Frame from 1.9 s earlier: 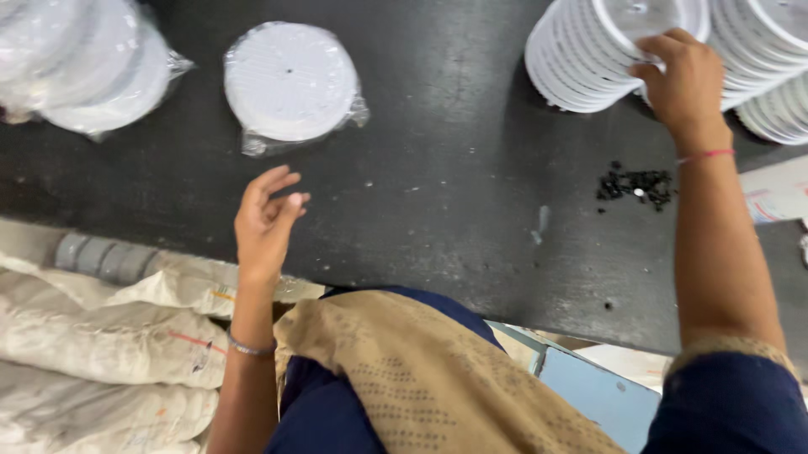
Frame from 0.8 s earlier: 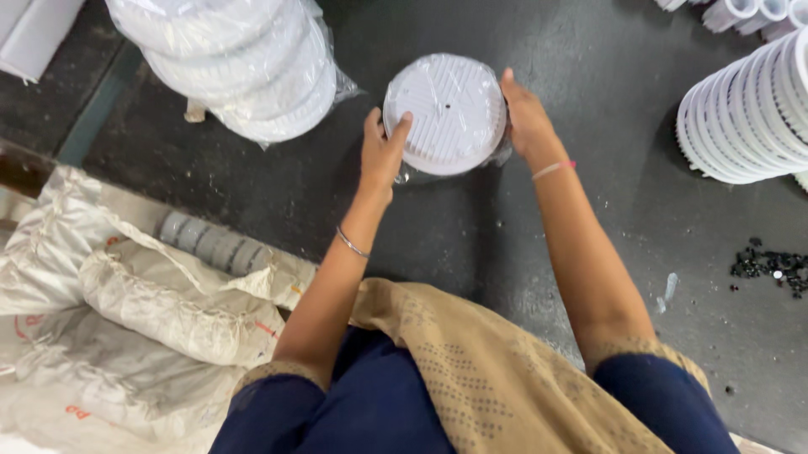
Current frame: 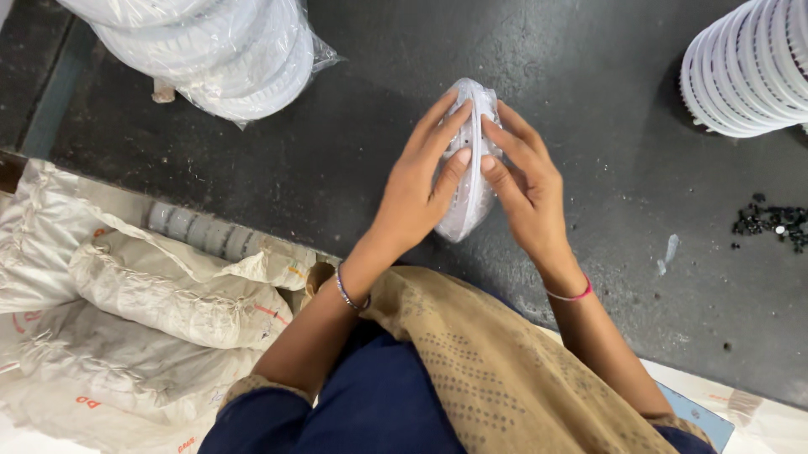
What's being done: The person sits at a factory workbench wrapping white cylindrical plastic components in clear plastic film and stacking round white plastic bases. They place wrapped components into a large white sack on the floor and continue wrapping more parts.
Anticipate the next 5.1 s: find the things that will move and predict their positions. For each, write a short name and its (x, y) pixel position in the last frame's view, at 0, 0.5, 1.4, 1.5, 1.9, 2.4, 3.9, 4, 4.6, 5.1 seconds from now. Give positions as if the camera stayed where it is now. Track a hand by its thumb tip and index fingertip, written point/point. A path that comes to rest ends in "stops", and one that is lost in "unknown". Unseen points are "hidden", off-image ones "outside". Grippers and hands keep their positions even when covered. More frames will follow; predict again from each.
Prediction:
round white ribbed plastic base: (460, 161) (465, 170) (453, 164) (462, 165) (452, 162) (504, 195) (623, 205) stops
clear plastic wrapper: (468, 158) (475, 171) (477, 165) (478, 168) (499, 157) (547, 212) (472, 184) (508, 185) (578, 306) (636, 364)
left hand: (466, 152)/(466, 107) (466, 152)/(465, 145) (414, 130)/(417, 123) (401, 121)/(404, 118) (430, 123)/(436, 124) (514, 146)/(519, 146) (402, 117)/(392, 119) (474, 171)/(443, 119) (525, 284)/(543, 278) (516, 294)/(532, 282)
right hand: (487, 160)/(486, 124) (491, 166)/(494, 153) (533, 171)/(533, 170) (548, 169)/(543, 170) (583, 177)/(587, 173) (527, 257)/(522, 251) (643, 242)/(638, 243) (645, 242)/(643, 242) (540, 317)/(566, 298) (601, 350)/(612, 346)

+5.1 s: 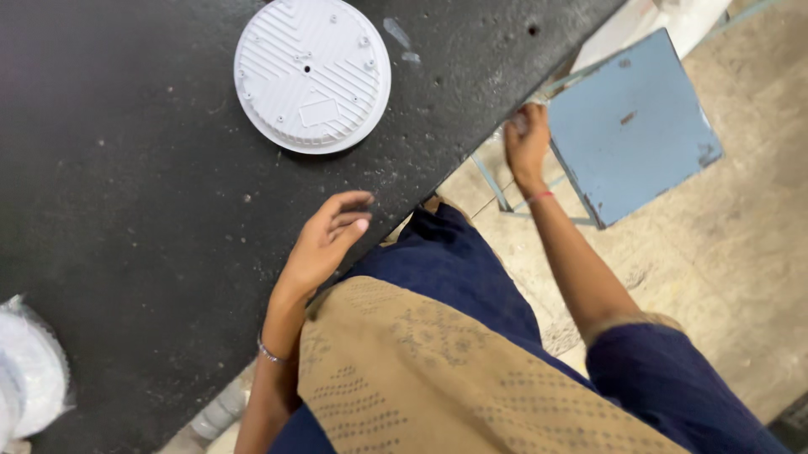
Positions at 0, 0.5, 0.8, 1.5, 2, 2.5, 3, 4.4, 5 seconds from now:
small black plug: hidden hidden hidden hidden outside outside outside (323, 68) (324, 69)
left hand: (364, 224)/(368, 195) (341, 232)/(334, 210) (339, 212)/(330, 194) (257, 147)/(245, 136) (278, 151)/(255, 130) (274, 143)/(260, 127) (281, 141)/(264, 127) (289, 134)/(267, 118) (295, 136)/(270, 119)
right hand: (508, 126)/(512, 113) (427, 113)/(423, 104) (424, 102)/(418, 96) (514, 142)/(504, 137) outside outside outside (324, 56)/(257, 24) (338, 65)/(257, 37)

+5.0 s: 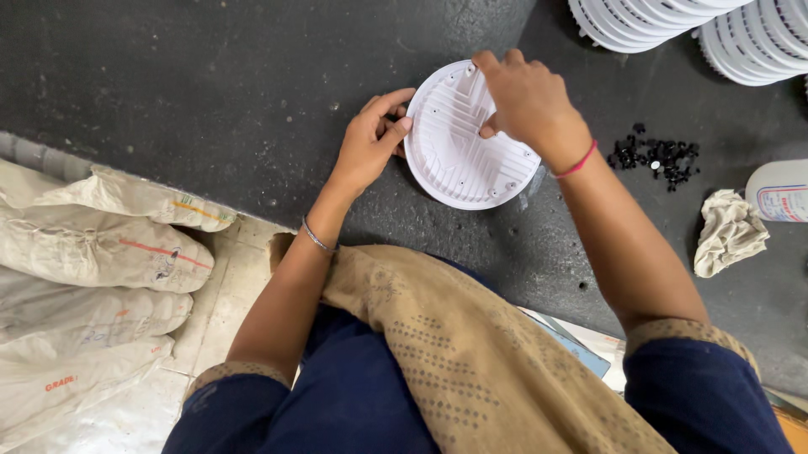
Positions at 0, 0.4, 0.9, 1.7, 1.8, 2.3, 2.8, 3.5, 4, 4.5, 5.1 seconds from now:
round white ribbed plastic base: (472, 134) (472, 129) (505, 163) (505, 148) (500, 151) (492, 153) (476, 109) outside outside hidden hidden
small black plug: (481, 130) (480, 129) (513, 162) (502, 156) (497, 159) (494, 162) (471, 115) hidden hidden hidden hidden
left hand: (409, 123)/(413, 94) (407, 118)/(406, 91) (463, 139)/(443, 109) (378, 81)/(440, 57) (374, 87)/(437, 61) (429, 123)/(432, 66) (386, 87)/(381, 29) (343, 90)/(359, 30) (310, 101)/(343, 66) (323, 104)/(346, 77) (324, 96)/(351, 84)
right hand: (485, 136)/(479, 57) (490, 126)/(506, 46) (610, 168)/(571, 157) (675, 177)/(601, 105) (669, 175)/(594, 104) (654, 168)/(581, 105) (498, 215)/(521, 186) outside outside unknown

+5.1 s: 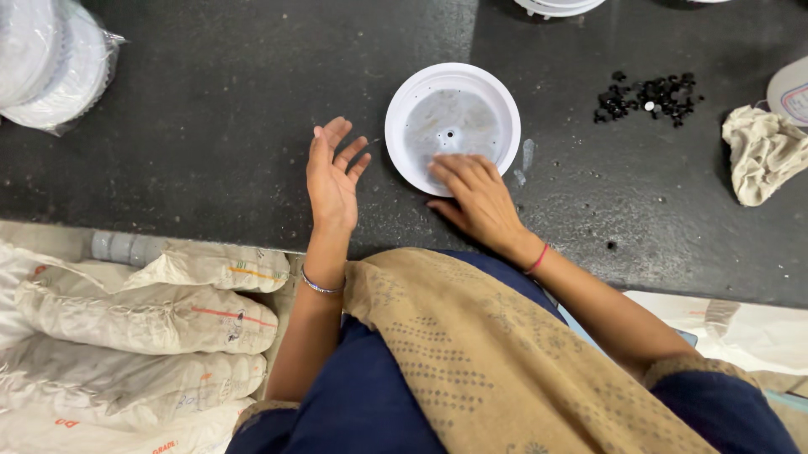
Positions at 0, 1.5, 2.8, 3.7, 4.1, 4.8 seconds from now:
round white ribbed plastic base: (452, 130) (441, 146) hidden (443, 150) (444, 144) outside
left hand: (315, 134)/(340, 120) (371, 134)/(394, 122) unknown
right hand: (437, 204)/(435, 168) (620, 71)/(623, 62) (463, 132)/(462, 109) (457, 151)/(434, 84) (464, 129)/(458, 60) (601, 37)/outside

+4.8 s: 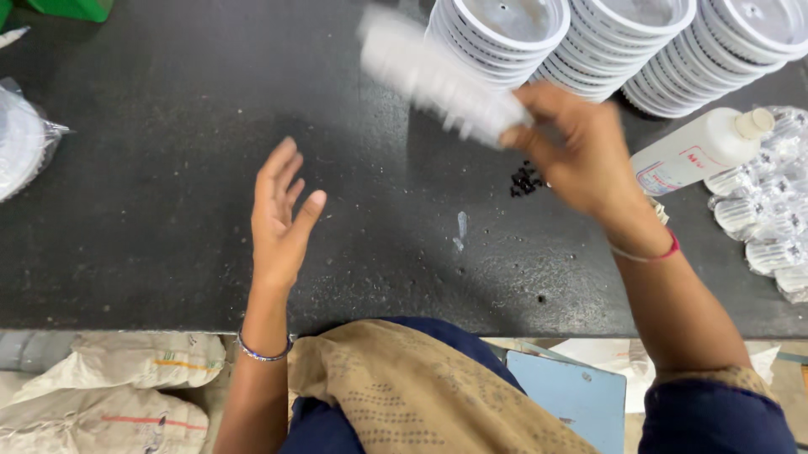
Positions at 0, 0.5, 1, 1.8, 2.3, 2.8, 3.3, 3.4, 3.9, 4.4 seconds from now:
round white ribbed plastic base: (442, 78) (529, 13) hidden hidden hidden outside hidden hidden hidden hidden
pile of small black plugs: (528, 180) (528, 180) (528, 180) (533, 169) (526, 203) (518, 206) (509, 210) stops
left hand: (322, 201)/(292, 157) (319, 229)/(311, 207) (318, 233)/(314, 215) (331, 236)/(329, 221) (335, 236)/(332, 221) (334, 235)/(331, 217) (204, 235)/(192, 217) (156, 240)/(135, 224) outside outside
right hand: (506, 140)/(501, 112) (532, 36)/(528, 25) unknown

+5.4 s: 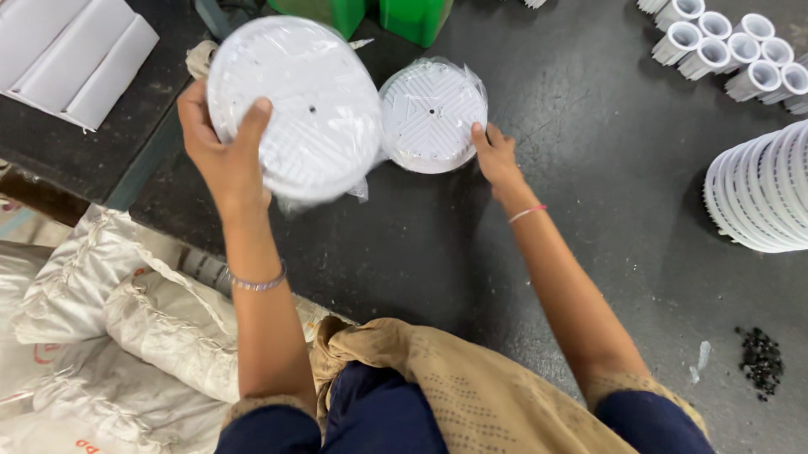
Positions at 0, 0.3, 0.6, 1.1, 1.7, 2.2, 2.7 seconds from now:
plastic-wrapped pack of white bases: (297, 110) (384, 227) (393, 245) stops
bunch of white plastic cups: outside outside outside outside outside outside (575, 149)
left hand: (268, 109)/(224, 84) (355, 207)/(335, 179) (357, 230)/(339, 215) (396, 262)/(383, 240) (393, 279)/(384, 258) (388, 279)/(377, 260) (393, 229)/(383, 208)
right hand: (472, 115)/(482, 115) (484, 148)/(478, 148) (495, 151)/(493, 148) outside outside outside (557, 176)/(558, 154)

